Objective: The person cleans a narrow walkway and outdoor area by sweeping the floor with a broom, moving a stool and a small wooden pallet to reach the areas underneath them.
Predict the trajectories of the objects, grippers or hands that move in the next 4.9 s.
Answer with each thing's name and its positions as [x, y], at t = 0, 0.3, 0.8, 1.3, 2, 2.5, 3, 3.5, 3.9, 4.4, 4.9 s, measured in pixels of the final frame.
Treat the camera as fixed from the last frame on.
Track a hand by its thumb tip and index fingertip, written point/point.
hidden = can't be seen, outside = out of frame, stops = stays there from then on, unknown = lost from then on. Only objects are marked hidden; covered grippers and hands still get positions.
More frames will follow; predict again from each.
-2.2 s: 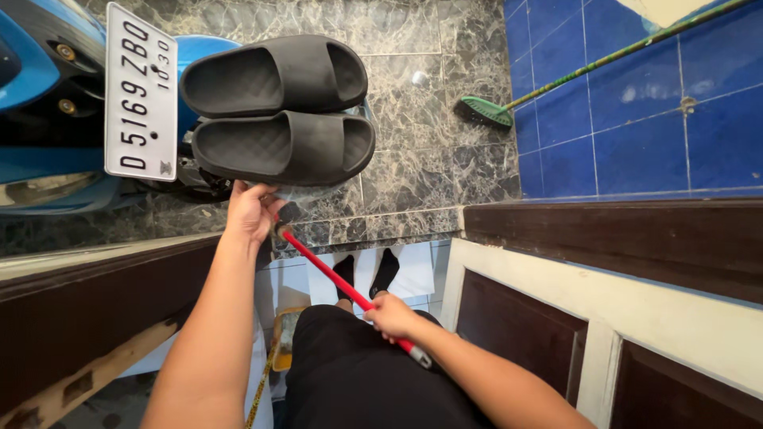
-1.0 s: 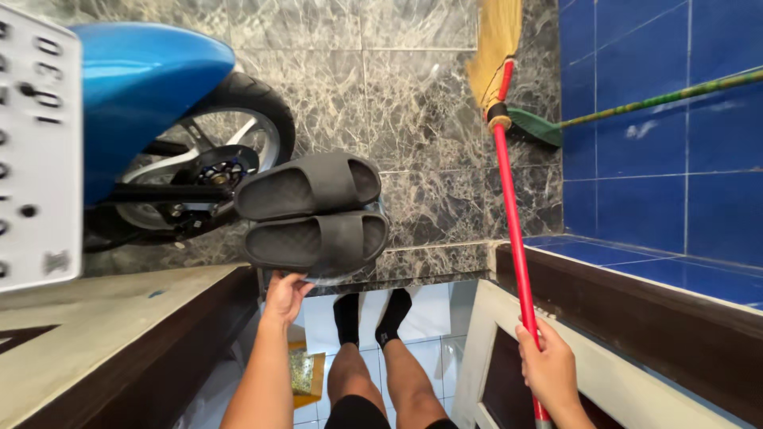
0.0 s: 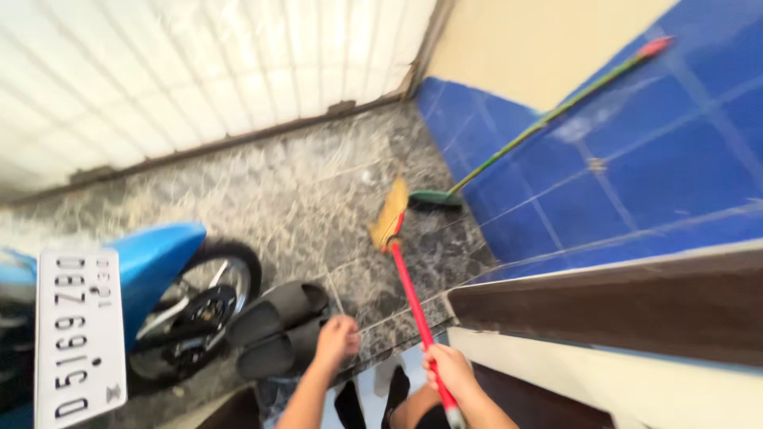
straw broom with red handle: [403, 272] [436, 277] [496, 221] [547, 201] [468, 227] [502, 175] [488, 159] [459, 121] [498, 191] [450, 145] [452, 91]
green long-handled broom: [536, 126] [536, 126] [536, 126] [518, 148] [441, 139] [394, 130] [401, 120] [383, 101] [361, 72] [346, 58] [353, 66]
left hand: [346, 322]/[351, 323] [403, 199]/[402, 200] [503, 140]/[494, 145] [590, 109]/[574, 92] [567, 36]/[557, 40] [489, 38]/[476, 44] [486, 26]/[477, 30] outside/[449, 5] outside outside outside
right hand: [430, 352]/[421, 350] [440, 321]/[439, 326] [493, 267]/[495, 275] [524, 232]/[520, 241] [463, 241]/[473, 245] [477, 205]/[477, 210] [467, 199]/[463, 209] [434, 138]/[434, 139] [460, 228]/[458, 230] [435, 198]/[434, 205] [447, 148]/[450, 155]

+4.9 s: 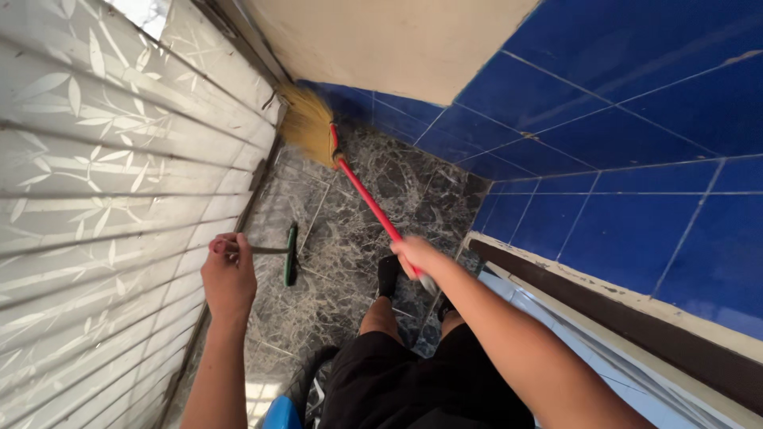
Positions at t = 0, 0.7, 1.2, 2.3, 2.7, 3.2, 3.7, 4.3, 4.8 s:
straw broom with red handle: [354, 181] [363, 212] [472, 278] [504, 366] [450, 270] [445, 227] [321, 144] [330, 308] [366, 326]
green long-handled broom: [262, 250] [282, 211] [394, 171] [583, 171] [572, 175] [572, 175] hidden hidden hidden
left hand: [241, 236]/[241, 243] [278, 195]/[273, 193] [454, 177]/[449, 160] [675, 186]/[646, 147] [467, 208]/[439, 173] [279, 283]/[267, 278] [295, 340]/[287, 337] [311, 404]/[309, 403] outside/[416, 426]
right hand: [396, 245]/[404, 254] [409, 283]/[423, 290] [481, 357]/[483, 357] [531, 404]/[529, 407] [492, 332]/[497, 338] [479, 260]/[480, 268] [340, 166]/[346, 170] [398, 236]/[404, 232] [354, 280]/[348, 271]

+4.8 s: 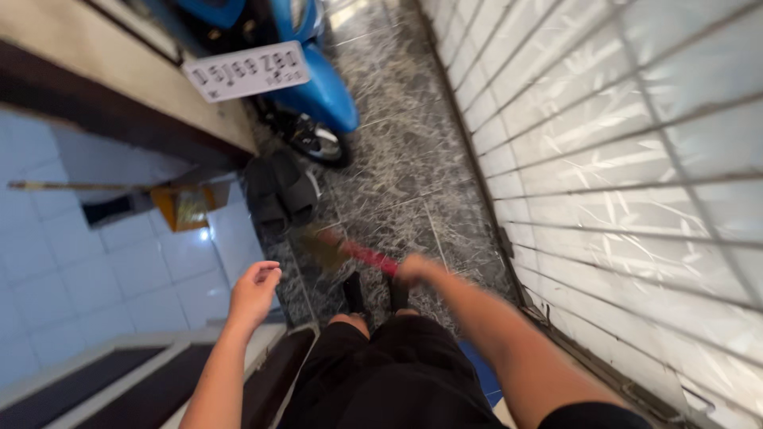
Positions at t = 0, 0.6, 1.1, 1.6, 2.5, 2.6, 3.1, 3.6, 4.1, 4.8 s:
straw broom with red handle: [358, 253] [354, 304] [416, 218] [450, 243] [482, 228] [466, 188] [499, 295] [431, 48] [412, 198] outside
left hand: [277, 271]/[277, 265] [292, 286]/[293, 282] [319, 256]/[325, 257] [312, 280]/[316, 280] [324, 245]/[327, 247] [331, 238]/[333, 240] [340, 217]/[339, 220] [299, 230]/[299, 231] [303, 165]/[306, 168] [322, 95]/[321, 102]
right hand: [398, 281]/[408, 282] [416, 331]/[427, 338] [445, 302]/[460, 299] [491, 293]/[498, 298] [472, 261]/[474, 266] [476, 257]/[477, 264] [502, 293]/[511, 294] [452, 127]/[458, 137] [464, 190]/[471, 188] outside

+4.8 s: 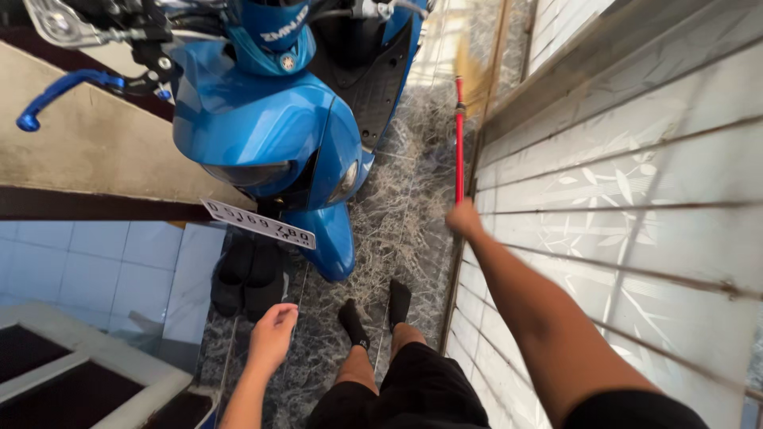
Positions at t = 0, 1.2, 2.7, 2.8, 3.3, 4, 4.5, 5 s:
straw broom with red handle: [460, 131] [411, 337] [420, 228] [420, 256] [475, 23] [474, 98] [503, 11] outside
left hand: [294, 311]/[294, 307] [281, 318]/[283, 316] [368, 249]/[368, 246] [389, 222]/[389, 219] [425, 118]/[422, 120] [459, 52]/[455, 60] [503, 18]/[498, 28] outside
right hand: [452, 213]/[459, 214] [492, 366]/[492, 367] [466, 277]/[471, 288] [463, 275]/[469, 279] [487, 57]/[494, 69] [515, 99]/[518, 105] [542, 43]/[543, 52] [543, 10]/[544, 17]

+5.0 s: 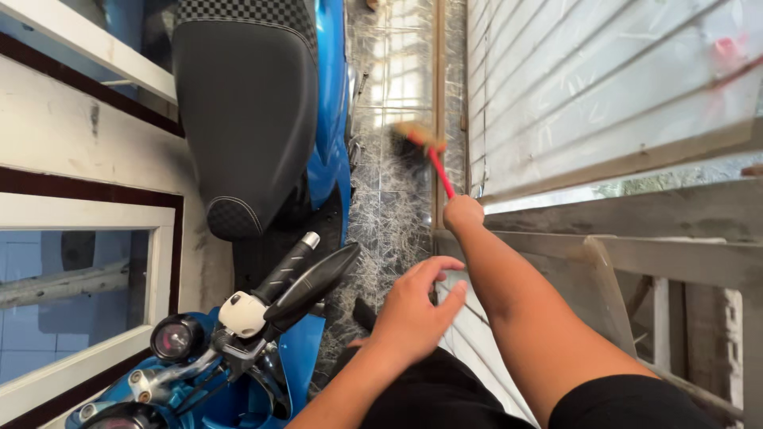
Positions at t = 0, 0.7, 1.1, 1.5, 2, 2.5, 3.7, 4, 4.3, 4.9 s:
straw broom with red handle: [435, 160] [441, 184] [435, 95] [422, 121] [437, 156] [450, 9] [426, 71] outside outside outside
left hand: [459, 288]/[454, 269] [324, 86]/[325, 83] [317, 91]/[317, 94] [340, 78]/[342, 84] [339, 60]/[341, 67] [329, 26]/[329, 35] outside outside outside outside
right hand: [448, 211]/[452, 210] [411, 189]/[410, 187] [406, 151]/[405, 154] [418, 154]/[417, 156] [491, 152]/[500, 157] [490, 82]/[495, 88] [461, 48]/[469, 46] outside outside outside

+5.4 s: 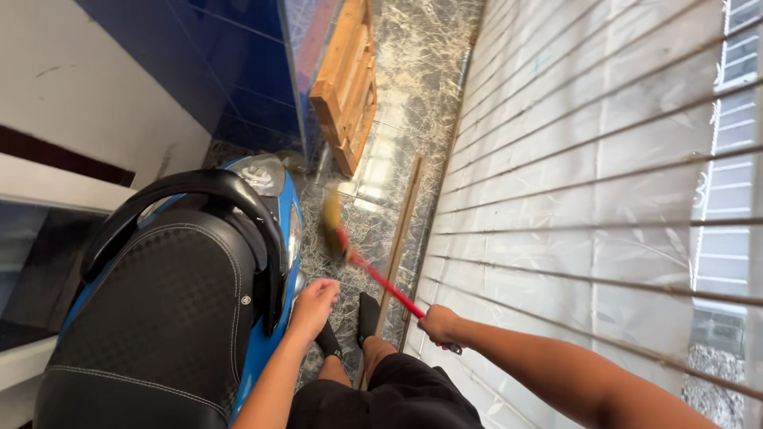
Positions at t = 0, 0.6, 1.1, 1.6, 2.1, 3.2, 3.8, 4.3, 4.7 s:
straw broom with red handle: [367, 269] [448, 152] [406, 333] [446, 207] [415, 272] [431, 133] [421, 47] [447, 65] [457, 56]
small wooden pallet: [347, 89] [347, 89] [347, 89] [347, 89] [347, 89] [350, 62] [346, 71] [365, 74] [377, 99]
left hand: [335, 288]/[337, 286] [353, 270]/[353, 271] [369, 227]/[372, 229] [361, 237]/[365, 240] [372, 227]/[373, 233] [353, 64]/[336, 61] [358, 59]/[324, 51] [374, 68]/[350, 62] [385, 103]/[362, 99]
right hand: [424, 318]/[433, 329] [453, 245]/[456, 251] [431, 364]/[432, 374] [458, 307]/[450, 318] [425, 301]/[421, 305] [463, 175]/[464, 182] [443, 105]/[445, 108] [461, 106]/[461, 115] [476, 97]/[479, 107]

